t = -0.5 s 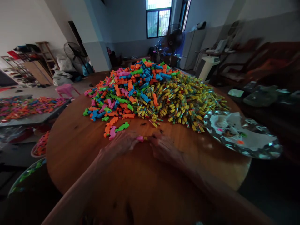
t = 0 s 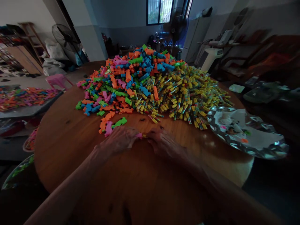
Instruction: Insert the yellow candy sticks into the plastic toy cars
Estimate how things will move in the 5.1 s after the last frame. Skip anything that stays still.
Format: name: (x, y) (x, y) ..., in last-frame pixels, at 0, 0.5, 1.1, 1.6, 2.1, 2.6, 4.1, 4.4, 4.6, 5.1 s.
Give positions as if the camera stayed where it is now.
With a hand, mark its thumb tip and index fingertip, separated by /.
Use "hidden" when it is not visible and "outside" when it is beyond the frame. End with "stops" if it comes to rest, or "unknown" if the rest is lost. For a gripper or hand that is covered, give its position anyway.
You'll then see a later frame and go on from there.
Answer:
green toy car: (120, 122) (120, 122) (120, 122) (120, 122) (123, 120) (129, 136) stops
yellow candy stick: hidden hidden hidden hidden hidden (147, 137) hidden (136, 136) hidden hidden
right hand: (149, 140)/(147, 140) (150, 143)/(148, 143) (146, 143)/(146, 146) (154, 125)/(155, 122) (152, 124)/(147, 117) (150, 141)/(144, 132) unknown

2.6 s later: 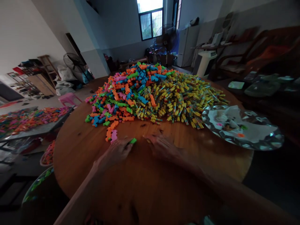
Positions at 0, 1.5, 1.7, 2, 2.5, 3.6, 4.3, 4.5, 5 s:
pink toy car: (114, 136) (114, 136) (114, 136) (114, 136) (114, 136) (122, 133) (127, 143) (130, 144) (131, 147)
yellow candy stick: (149, 141) hidden (139, 140) hidden hidden hidden hidden hidden hidden
yellow candy stick: hidden hidden hidden hidden hidden hidden (148, 134) (144, 138) (137, 144)
left hand: (132, 143)/(132, 147) (132, 145)/(134, 146) (132, 145)/(135, 145) (130, 146)/(134, 145) (130, 146)/(132, 146) (101, 165)/(105, 156) (130, 143)/(128, 141) (133, 146)/(130, 143) (130, 150)/(132, 149)

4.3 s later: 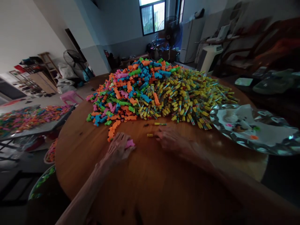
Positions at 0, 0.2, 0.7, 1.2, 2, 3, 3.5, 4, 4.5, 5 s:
pink toy car: (130, 144) (132, 145) (134, 148) (134, 147) (135, 146) (71, 188) hidden hidden hidden hidden
orange toy car: (116, 124) (116, 124) (116, 124) (116, 124) (116, 124) (116, 124) (123, 133) (133, 142) (136, 142) (136, 141)
yellow candy stick: (151, 135) (147, 139) (140, 146) (140, 145) (140, 144) (87, 173) hidden hidden hidden hidden
yellow candy stick: (160, 124) (160, 124) (160, 124) (160, 124) (160, 124) (160, 146) (153, 144) (147, 141) (141, 139) (142, 139)
left hand: (133, 145)/(130, 142) (136, 147)/(133, 144) (132, 151)/(134, 150) (132, 150)/(134, 150) (133, 149)/(135, 147) (85, 173)/(82, 165) (110, 135)/(116, 125) (130, 147)/(134, 144) (132, 145)/(134, 145) (132, 144)/(134, 146)
right hand: (157, 140)/(156, 140) (153, 143)/(150, 142) (150, 150)/(143, 149) (148, 149)/(143, 149) (148, 153)/(142, 149) (169, 150)/(162, 148) unknown

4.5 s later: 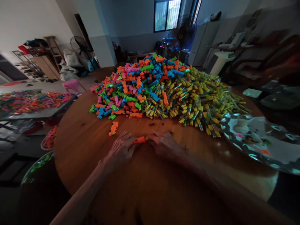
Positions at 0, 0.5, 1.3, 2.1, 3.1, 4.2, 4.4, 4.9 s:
orange toy car: (140, 140) (141, 139) (139, 140) (145, 143) (145, 145) (144, 140) stops
yellow candy stick: (147, 138) (147, 138) hidden (155, 135) (155, 135) (149, 139) (149, 140) hidden
left hand: (137, 143)/(138, 142) (136, 142)/(138, 144) (139, 142)/(140, 133) (138, 149)/(149, 143) (140, 150)/(149, 145) (140, 142)/(147, 140) stops
right hand: (152, 142)/(149, 141) (154, 143)/(150, 143) (154, 144)/(150, 138) (153, 145)/(151, 145) (153, 153)/(150, 148) (158, 145)/(151, 142) (158, 145)/(152, 143) (157, 149)/(153, 147)

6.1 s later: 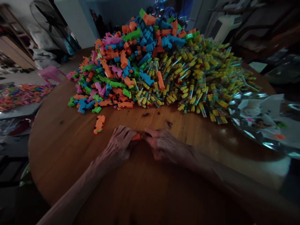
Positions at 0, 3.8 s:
orange toy car: (99, 124) (131, 140)
left hand: (134, 140)/(138, 137) (130, 142)/(132, 140)

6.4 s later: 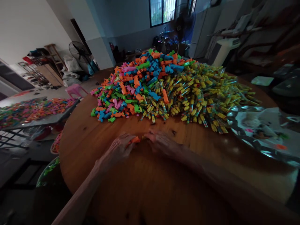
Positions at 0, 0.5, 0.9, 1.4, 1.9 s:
right hand: (151, 141)/(146, 139) (150, 141)/(146, 140) (153, 143)/(145, 140) (151, 143)/(147, 142) (149, 149)/(147, 147)

